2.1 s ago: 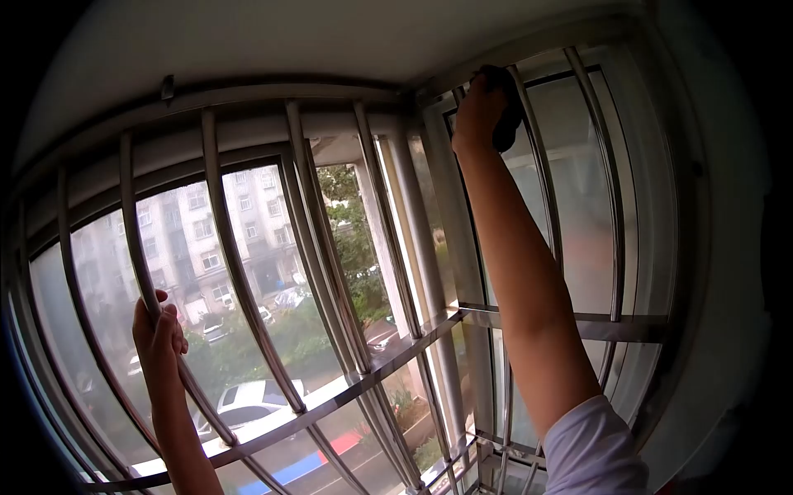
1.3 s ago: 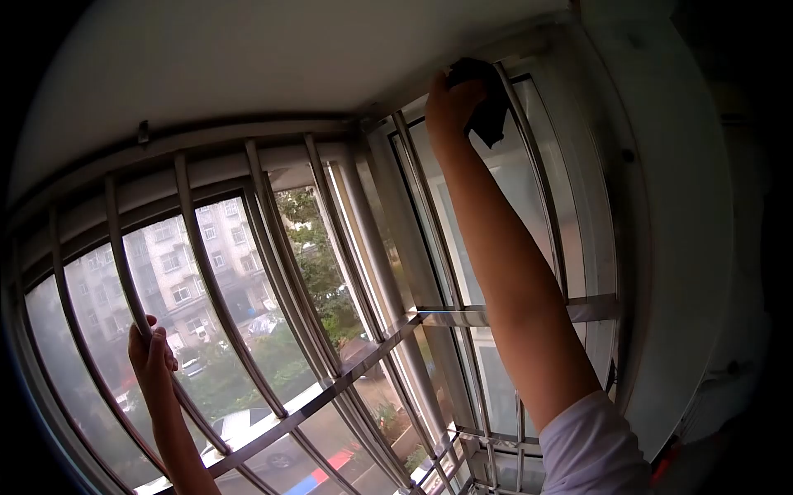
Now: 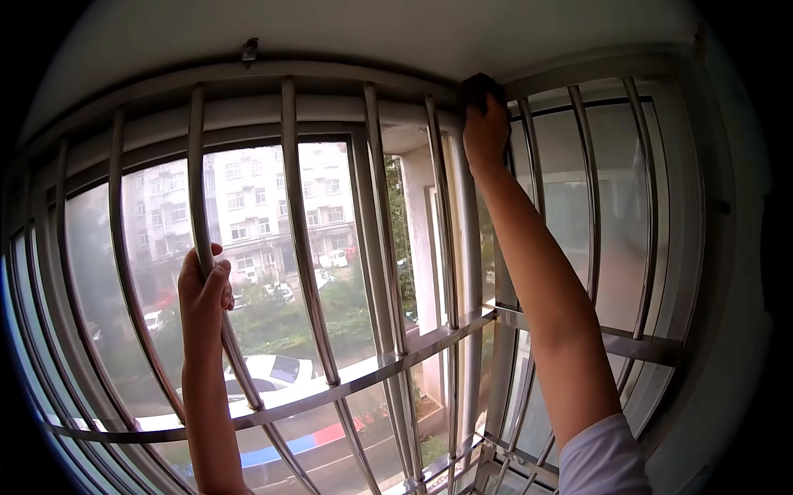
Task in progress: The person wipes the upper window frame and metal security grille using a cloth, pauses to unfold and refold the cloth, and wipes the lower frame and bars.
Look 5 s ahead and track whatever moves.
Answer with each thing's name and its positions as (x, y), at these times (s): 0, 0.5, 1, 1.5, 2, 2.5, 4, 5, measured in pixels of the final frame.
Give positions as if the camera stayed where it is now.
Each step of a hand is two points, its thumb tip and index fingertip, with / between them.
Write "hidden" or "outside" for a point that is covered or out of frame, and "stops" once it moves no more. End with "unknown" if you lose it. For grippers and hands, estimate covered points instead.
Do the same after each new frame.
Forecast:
dark cleaning cloth: (483, 92) (439, 120) (461, 110) (448, 99) (398, 72) (380, 76) (238, 103) (163, 103)
left hand: (223, 260)/(221, 251) (225, 258)/(219, 248) (225, 259)/(220, 250) (224, 262)/(220, 249) (225, 258)/(220, 248) (227, 262)/(222, 249) (173, 353)/(156, 326) (185, 399)/(143, 355)
right hand: (466, 100)/(476, 88) (437, 95)/(449, 88) (426, 109)/(427, 90) (424, 97)/(434, 87) (389, 89)/(388, 70) (360, 94)/(372, 62) (206, 111)/(232, 92) (137, 126)/(146, 91)

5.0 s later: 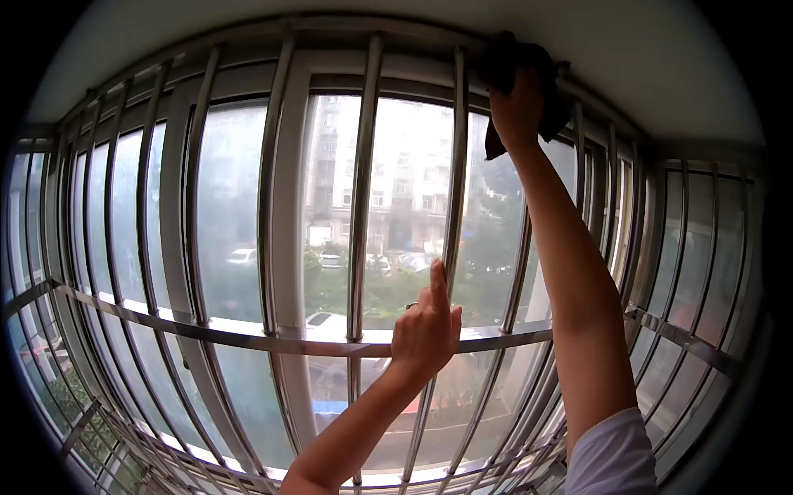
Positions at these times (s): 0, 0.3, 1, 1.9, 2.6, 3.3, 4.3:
dark cleaning cloth: (527, 80) (452, 45) (374, 54) (346, 47) (236, 38) (226, 44) (229, 81)
left hand: (455, 314)/(428, 265) (351, 296)/(327, 262) (280, 310)/(254, 295) (203, 310)/(190, 281) (209, 304)/(193, 299) stops
right hand: (491, 80)/(504, 60) (421, 64)/(427, 37) (346, 79)/(356, 47) (323, 53)/(342, 26) (205, 69)/(227, 46) (198, 69)/(221, 42) (207, 86)/(229, 67)

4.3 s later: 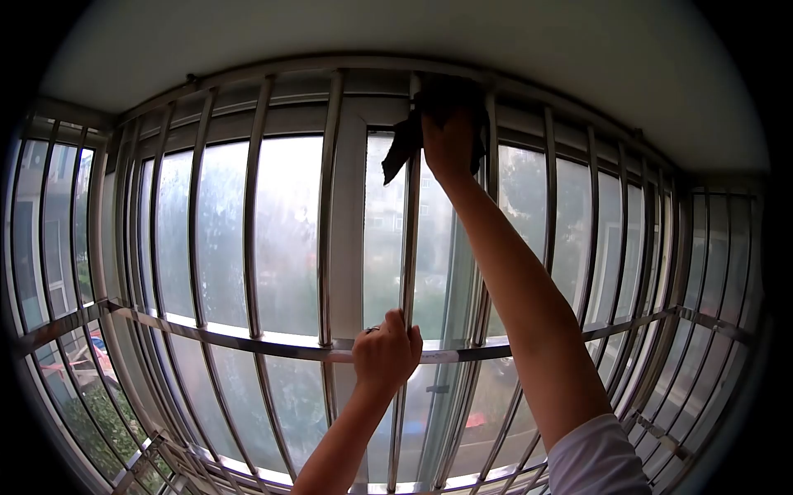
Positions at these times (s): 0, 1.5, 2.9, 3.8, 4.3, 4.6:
dark cleaning cloth: (440, 114) (446, 114) (455, 134) (330, 99) (361, 60) (384, 130)
left hand: (413, 330)/(398, 326) (410, 329)/(397, 321) (440, 89)/(420, 80) (320, 63)/(313, 53) (360, 66)/(351, 59) (367, 82)/(361, 87)
right hand: (417, 112)/(434, 99) (416, 111)/(433, 94) (478, 216)/(500, 183) stops

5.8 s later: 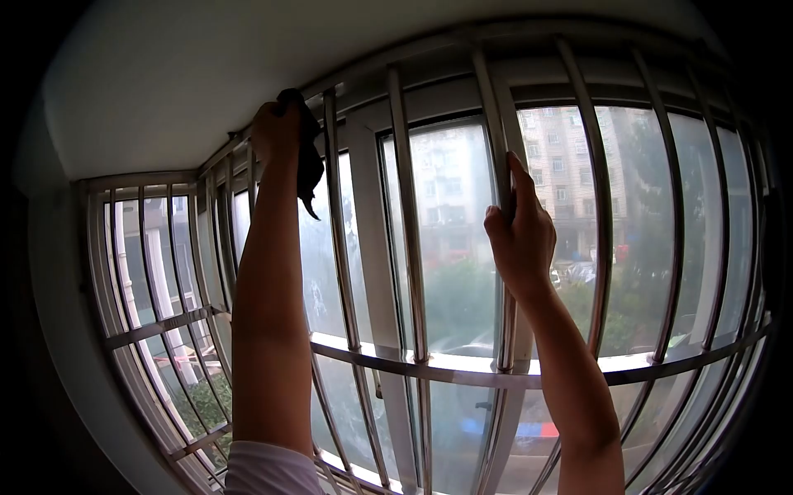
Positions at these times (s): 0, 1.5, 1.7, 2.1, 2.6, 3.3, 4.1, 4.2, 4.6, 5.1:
dark cleaning cloth: (306, 146) (306, 113) (278, 154) (310, 108) (275, 159) (256, 165) (261, 176) (267, 177) (283, 173) (272, 184)
left hand: (294, 101)/(283, 103) (304, 115)/(302, 108) (311, 110)/(312, 102) (304, 112)/(306, 104) (268, 119)/(259, 115) (241, 125)/(233, 122) (240, 145)/(241, 143) (243, 142)/(244, 141) (274, 124)/(269, 120) (260, 138)/(262, 136)
right hand: (498, 213)/(515, 159) (332, 248)/(354, 220) stops

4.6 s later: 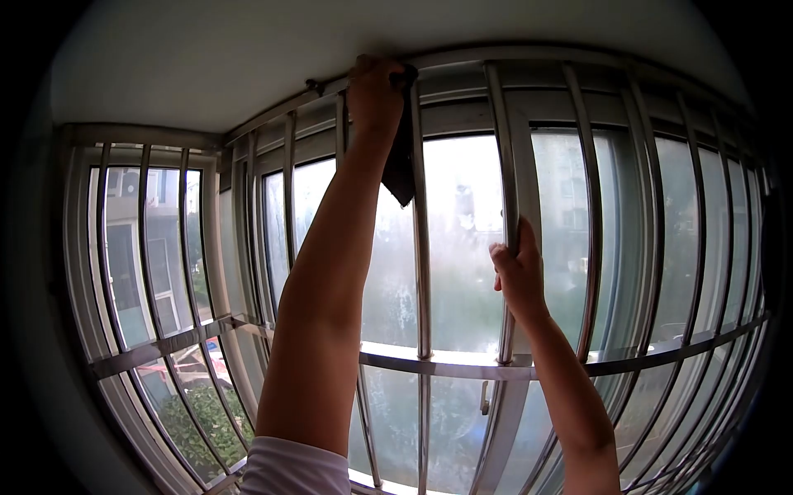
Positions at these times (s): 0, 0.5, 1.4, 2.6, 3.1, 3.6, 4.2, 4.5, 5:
dark cleaning cloth: (400, 142) (366, 156) (386, 149) (280, 197) (310, 181) (316, 163) (323, 162) (303, 167) (329, 156)
left hand: (401, 77)/(397, 70) (360, 94)/(364, 91) (368, 88)/(363, 81) (273, 126)/(267, 121) (322, 110)/(320, 106) (328, 98)/(333, 95) (324, 100)/(327, 94) (303, 114)/(301, 111) (315, 106)/(304, 96)
right hand: (496, 245)/(506, 217) (495, 246)/(507, 217) (498, 246)/(507, 216) (477, 238)/(515, 194) (339, 246)/(352, 230) stops

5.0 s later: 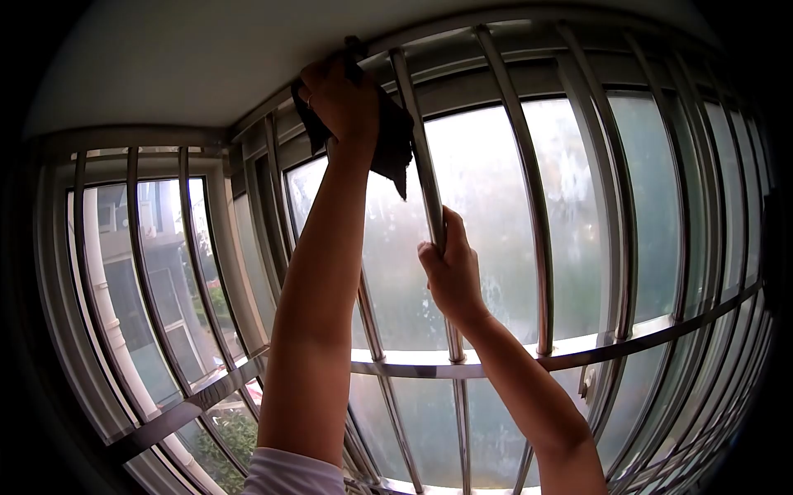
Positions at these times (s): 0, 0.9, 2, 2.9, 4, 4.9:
dark cleaning cloth: (387, 130) (282, 167) (346, 132) (303, 174) (337, 87) (242, 141)
left hand: (363, 70)/(346, 58) (256, 119)/(260, 105) (311, 103)/(313, 91) (290, 119)/(284, 112) (338, 83)/(335, 81) (277, 123)/(271, 98)

